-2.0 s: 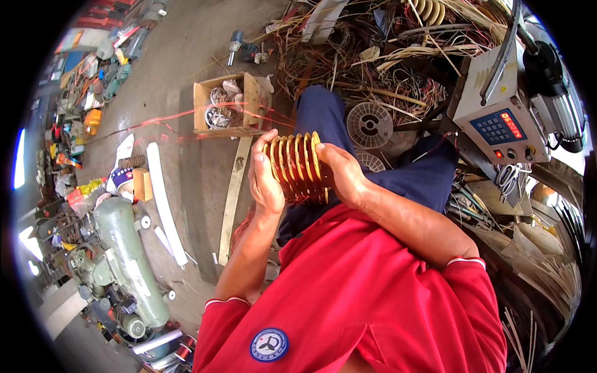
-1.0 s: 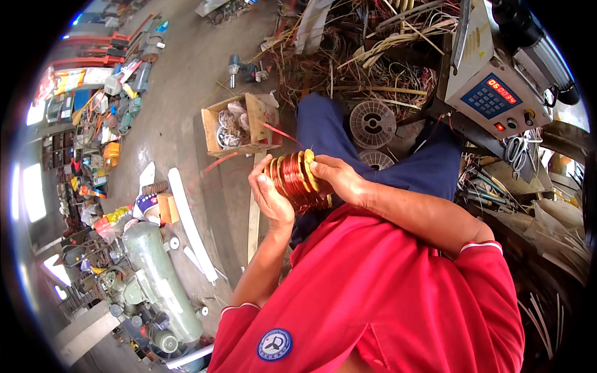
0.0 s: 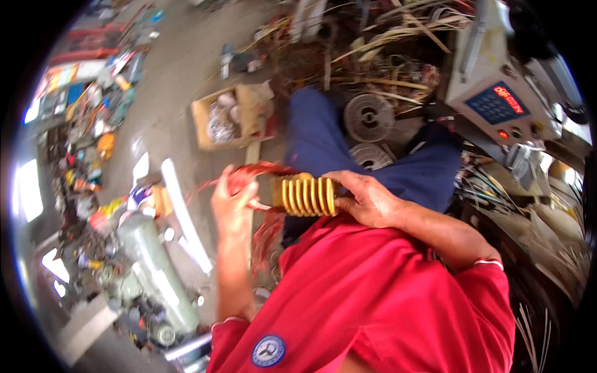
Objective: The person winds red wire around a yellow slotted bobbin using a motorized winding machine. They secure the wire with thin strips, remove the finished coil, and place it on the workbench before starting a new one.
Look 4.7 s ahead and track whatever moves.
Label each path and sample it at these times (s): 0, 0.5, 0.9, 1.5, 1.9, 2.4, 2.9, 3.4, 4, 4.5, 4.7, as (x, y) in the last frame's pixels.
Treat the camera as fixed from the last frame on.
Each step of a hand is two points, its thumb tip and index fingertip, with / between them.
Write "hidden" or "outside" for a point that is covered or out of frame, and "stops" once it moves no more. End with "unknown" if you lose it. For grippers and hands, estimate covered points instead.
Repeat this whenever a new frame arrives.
coil of red copper wire: (254, 177) (257, 180) (268, 163) (298, 174) (304, 174) (317, 175) (294, 183) (274, 191) (242, 138) (250, 144) (233, 113)
yellow slotted bobbin: (310, 196) (486, 176) (521, 147) stops
yellow slotted bobbin: (280, 189) (296, 186) (324, 155) (345, 180) (350, 184) (352, 180) (320, 190) (328, 182) (377, 175) (374, 173) (377, 168)
left hand: (253, 185)/(232, 167) (245, 178)/(239, 150) (247, 186)/(236, 129) (292, 169)/(284, 126) (298, 171)/(290, 131) (314, 190)/(300, 146) (276, 194)/(265, 164) (244, 201)/(235, 174) (217, 131)/(208, 120) (230, 126)/(225, 119) (222, 91)/(214, 87)
right hand: (336, 204)/(324, 178) (487, 197)/(484, 182) (524, 158)/(520, 153) (349, 159)/(354, 149) (351, 164)/(359, 154) (348, 182)/(363, 172) (332, 204)/(338, 183) (345, 203)/(355, 176) (387, 191)/(399, 176) (387, 184)/(398, 171) (388, 179)/(398, 169)

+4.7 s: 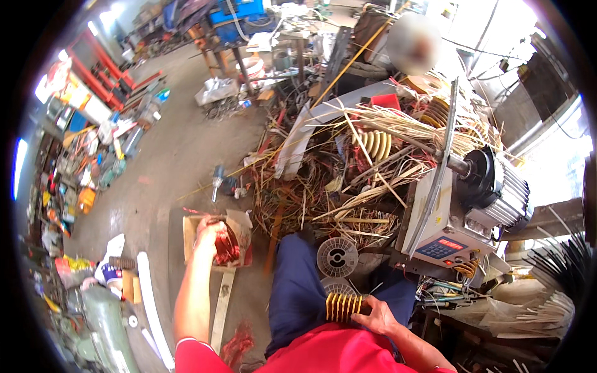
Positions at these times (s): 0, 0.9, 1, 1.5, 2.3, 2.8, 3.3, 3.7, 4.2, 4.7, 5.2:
coil of red copper wire: (224, 241) (382, 110) (382, 111) (391, 112) (382, 108) (382, 108) (382, 108) (391, 110) (385, 112) stops
yellow slotted bobbin: (344, 308) (359, 300) (358, 300) (357, 298) (361, 289) (374, 304) (370, 301) (367, 299) (367, 302) (372, 299) (375, 302)
left hand: (221, 223)/(212, 214) (404, 118)/(407, 102) (405, 120)/(406, 103) (402, 127)/(392, 95) (356, 313)/(357, 256) (362, 305)/(372, 264) (401, 152)/(378, 118) (386, 83)/(391, 93) (387, 100)/(371, 108) (368, 115)/(356, 136) (375, 317)/(374, 269)
right hand: (353, 316)/(361, 307) (361, 313)/(368, 305) (362, 311)/(368, 306) (361, 308)/(367, 301) (374, 293)/(360, 307) (389, 315)/(369, 313) (381, 310)/(374, 302) (379, 306)/(372, 299) (379, 308)/(372, 300) (387, 310)/(377, 297) (390, 307)/(378, 312)

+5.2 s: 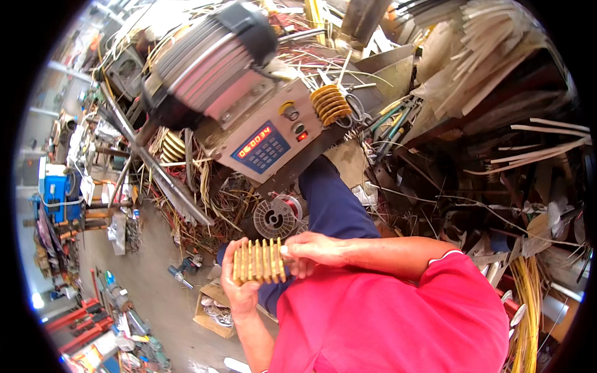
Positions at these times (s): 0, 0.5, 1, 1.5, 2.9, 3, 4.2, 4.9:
yellow slotted bobbin: (330, 104) (323, 99) (318, 88) (318, 88) hidden hidden hidden hidden
yellow slotted bobbin: (260, 261) (258, 261) (217, 272) (167, 236) (175, 214) (175, 214) (173, 214) (157, 202)
left hand: (254, 284)/(233, 241) (233, 272)/(236, 239) (187, 289)/(195, 254) (156, 256)/(148, 240) (170, 222)/(160, 205) (171, 222)/(160, 205) (168, 221)/(158, 206) (150, 207)/(144, 196)
right hand: (282, 247)/(288, 254) (319, 116)/(336, 90) (331, 124)/(327, 112) (333, 127)/(335, 121) (200, 185)/(198, 181) (201, 185)/(200, 181) (202, 187)/(203, 186) (195, 189)/(187, 168)

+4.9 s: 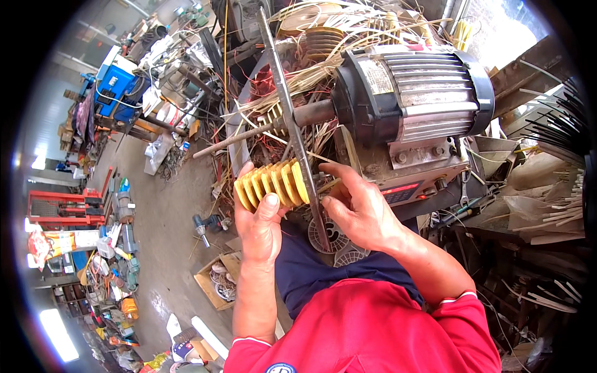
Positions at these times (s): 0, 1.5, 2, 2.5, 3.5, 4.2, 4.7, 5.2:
yellow slotted bobbin: (272, 186) (272, 187) (275, 187) (274, 186) (275, 184) (264, 165) (244, 158) (251, 170)
metal winding arm bar: (290, 118) (290, 118) (290, 118) (290, 118) (290, 118) (287, 134) (318, 144) (320, 140)
small metal nut: (328, 185) (326, 193) (325, 194) (324, 195) (318, 174) hidden hidden hidden
left hand: (268, 192)/(251, 165) (271, 196)/(251, 166) (272, 196)/(250, 166) (273, 196)/(250, 166) (273, 192)/(252, 164) (313, 231)/(334, 242) (269, 219)/(318, 234) (288, 231)/(315, 234)
right hand: (330, 202)/(328, 171) (331, 197)/(329, 172) (331, 197)/(330, 171) (331, 201)/(327, 182) (323, 179)/(330, 171) (311, 145)/(319, 149) (291, 156)/(305, 152) (293, 155)/(301, 165)

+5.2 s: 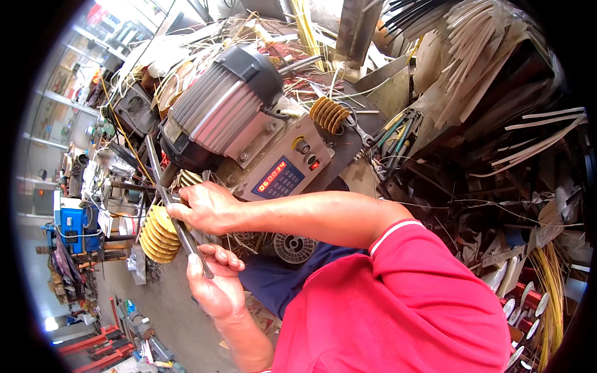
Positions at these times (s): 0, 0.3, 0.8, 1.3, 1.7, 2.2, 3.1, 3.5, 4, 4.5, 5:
yellow slotted bobbin: (329, 115) (329, 115) (330, 112) (325, 236) (188, 275) (133, 194) (135, 178) (133, 170) stops
yellow slotted bobbin: (161, 233) (181, 232) stops
left hand: (187, 257)/(209, 250) (222, 248)/(235, 243) (273, 250)/(274, 242) (329, 250)/(304, 217) (191, 307)/(150, 249) (119, 192)/(122, 189) (121, 192)/(125, 173) (121, 182)/(131, 170) stops
right hand: (169, 210)/(190, 211) (287, 190)/(284, 178) (335, 123)/(348, 100) (351, 229)/(335, 205) (339, 143)/(336, 141) (356, 128)/(353, 124) (167, 110)/(155, 109) (144, 137)/(146, 136) (150, 143)/(151, 140) (150, 147)/(151, 143) (138, 139)/(143, 142)

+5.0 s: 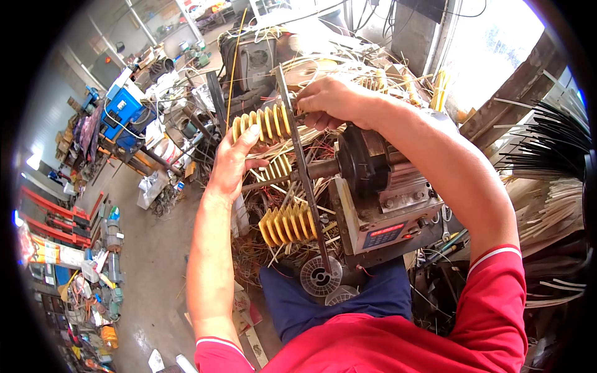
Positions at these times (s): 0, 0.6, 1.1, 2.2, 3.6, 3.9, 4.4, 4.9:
right hand: (302, 103)/(298, 108) (311, 94)/(303, 96) (308, 94)/(300, 95) (305, 104)/(299, 98) (304, 90)/(298, 79) (305, 91)/(301, 77) (306, 113)/(301, 107) (302, 127)/(299, 119)

